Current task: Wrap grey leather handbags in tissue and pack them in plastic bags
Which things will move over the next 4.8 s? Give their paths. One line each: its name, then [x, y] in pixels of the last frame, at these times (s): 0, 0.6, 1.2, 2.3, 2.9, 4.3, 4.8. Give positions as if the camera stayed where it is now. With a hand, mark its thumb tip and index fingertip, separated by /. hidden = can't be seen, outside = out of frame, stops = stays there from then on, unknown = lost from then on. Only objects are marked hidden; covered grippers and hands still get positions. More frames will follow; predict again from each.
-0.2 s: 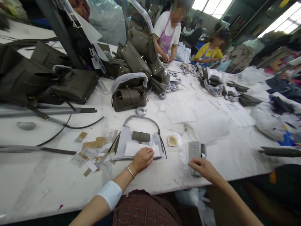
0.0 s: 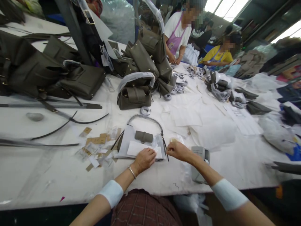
left hand: [155, 159]/[156, 156] [155, 159]/[156, 156] [155, 160]/[156, 156] [154, 158]/[157, 155] [127, 154]/[133, 150] [119, 144]/[122, 135] [125, 158]/[130, 151]
right hand: [169, 151]/[170, 155] [149, 148]/[150, 147] [155, 139]/[156, 127] [153, 149]/[149, 150] [137, 157]/[137, 150] [135, 159]/[132, 152] [137, 158]/[133, 151]

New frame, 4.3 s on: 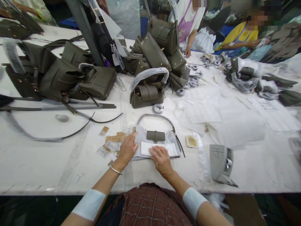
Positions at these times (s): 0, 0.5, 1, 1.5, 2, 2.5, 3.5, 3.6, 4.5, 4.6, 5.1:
grey leather handbag with tissue-covered flap: [156, 143] [155, 143] [161, 139] [160, 140] [161, 139] [161, 140] [159, 141] stops
narrow white tissue strip: hidden hidden hidden hidden hidden hidden [206, 157] [206, 157] [206, 163] [202, 165] [158, 171]
left hand: [135, 142]/[137, 133] [142, 155]/[147, 149] [148, 150]/[153, 147] [149, 154]/[153, 148] [150, 149]/[154, 146] [153, 155]/[158, 150] [146, 147]/[150, 146] [146, 147]/[150, 146] [147, 147]/[150, 146] [147, 148]/[150, 146] [144, 150]/[147, 148]
right hand: [152, 157]/[149, 150] [154, 156]/[149, 149] [162, 150]/[156, 146] [162, 151]/[156, 146] [164, 156]/[163, 157] [158, 147]/[155, 149] [190, 148]/[195, 141] [187, 148]/[190, 141] [201, 172]/[199, 175] [190, 178]/[189, 181] [145, 149]/[144, 150]

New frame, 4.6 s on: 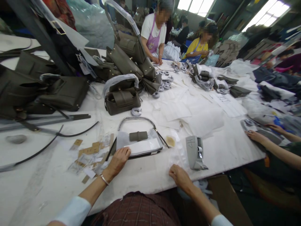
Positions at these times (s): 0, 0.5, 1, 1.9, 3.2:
narrow white tissue strip: [178, 157] [129, 171] [130, 153] [129, 152] [136, 157]
right hand: [171, 173]/[171, 176] [120, 154]/[119, 155] [128, 130]/[128, 131] [128, 122]/[129, 119] [150, 170]/[149, 165]

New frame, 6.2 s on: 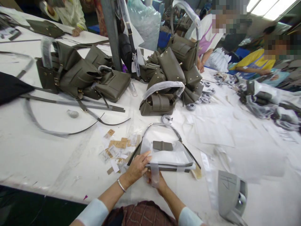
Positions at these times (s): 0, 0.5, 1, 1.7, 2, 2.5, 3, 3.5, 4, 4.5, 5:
grey leather handbag with tissue-covered flap: [163, 155] [165, 161] stops
narrow white tissue strip: [154, 166] [155, 167] [156, 169] [154, 162] [153, 161] [152, 161] [152, 161] [152, 162] [151, 159] stops
left hand: [143, 165]/[152, 158] [144, 167]/[153, 162] [147, 167]/[153, 163] [148, 168]/[152, 164] [148, 169]/[153, 164] [147, 168]/[152, 166] [146, 172]/[153, 167] [149, 172]/[151, 170] [148, 171]/[152, 167] [146, 168]/[153, 163] [147, 168]/[153, 163]
right hand: [142, 171]/[143, 169] [144, 182]/[147, 190] [157, 178]/[158, 179] [153, 181]/[149, 184] [150, 179]/[147, 180] [148, 195]/[145, 194] [152, 169]/[153, 170] [152, 181]/[152, 182] [147, 179]/[146, 180] [147, 186]/[146, 189] [151, 187]/[148, 190]

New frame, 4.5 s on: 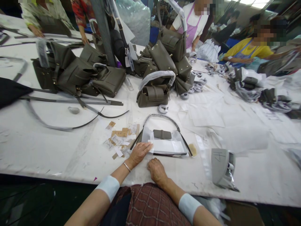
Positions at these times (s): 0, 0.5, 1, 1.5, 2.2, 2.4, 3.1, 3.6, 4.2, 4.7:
left hand: [146, 150]/[153, 145] [148, 151]/[153, 145] [149, 152]/[152, 148] [150, 153]/[152, 150] [150, 152]/[152, 150] [149, 152]/[152, 150] [148, 148]/[149, 148] [150, 155]/[155, 150] [149, 156]/[155, 151] [148, 155]/[155, 150]
right hand: [149, 167]/[149, 168] [152, 164]/[150, 166] [155, 165]/[150, 166] [155, 167]/[151, 169] [153, 162]/[150, 164] [154, 152]/[150, 153] [151, 144]/[152, 146] [152, 144]/[153, 144] [188, 147]/[187, 146] [239, 178]/[236, 181]

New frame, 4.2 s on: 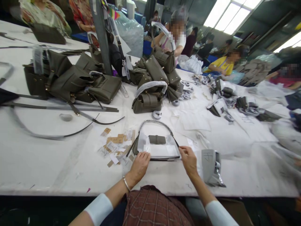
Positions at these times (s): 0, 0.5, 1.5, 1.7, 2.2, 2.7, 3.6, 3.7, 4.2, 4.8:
left hand: [145, 160]/[151, 155] [144, 159]/[151, 154] [146, 161]/[152, 154] [146, 163]/[151, 154] [147, 163]/[151, 154] [147, 162]/[150, 154] [146, 163]/[151, 153] [145, 163]/[150, 153] [143, 164]/[150, 153] [148, 151]/[149, 150]
right hand: [180, 149]/[180, 148] [224, 174]/[223, 177] unknown

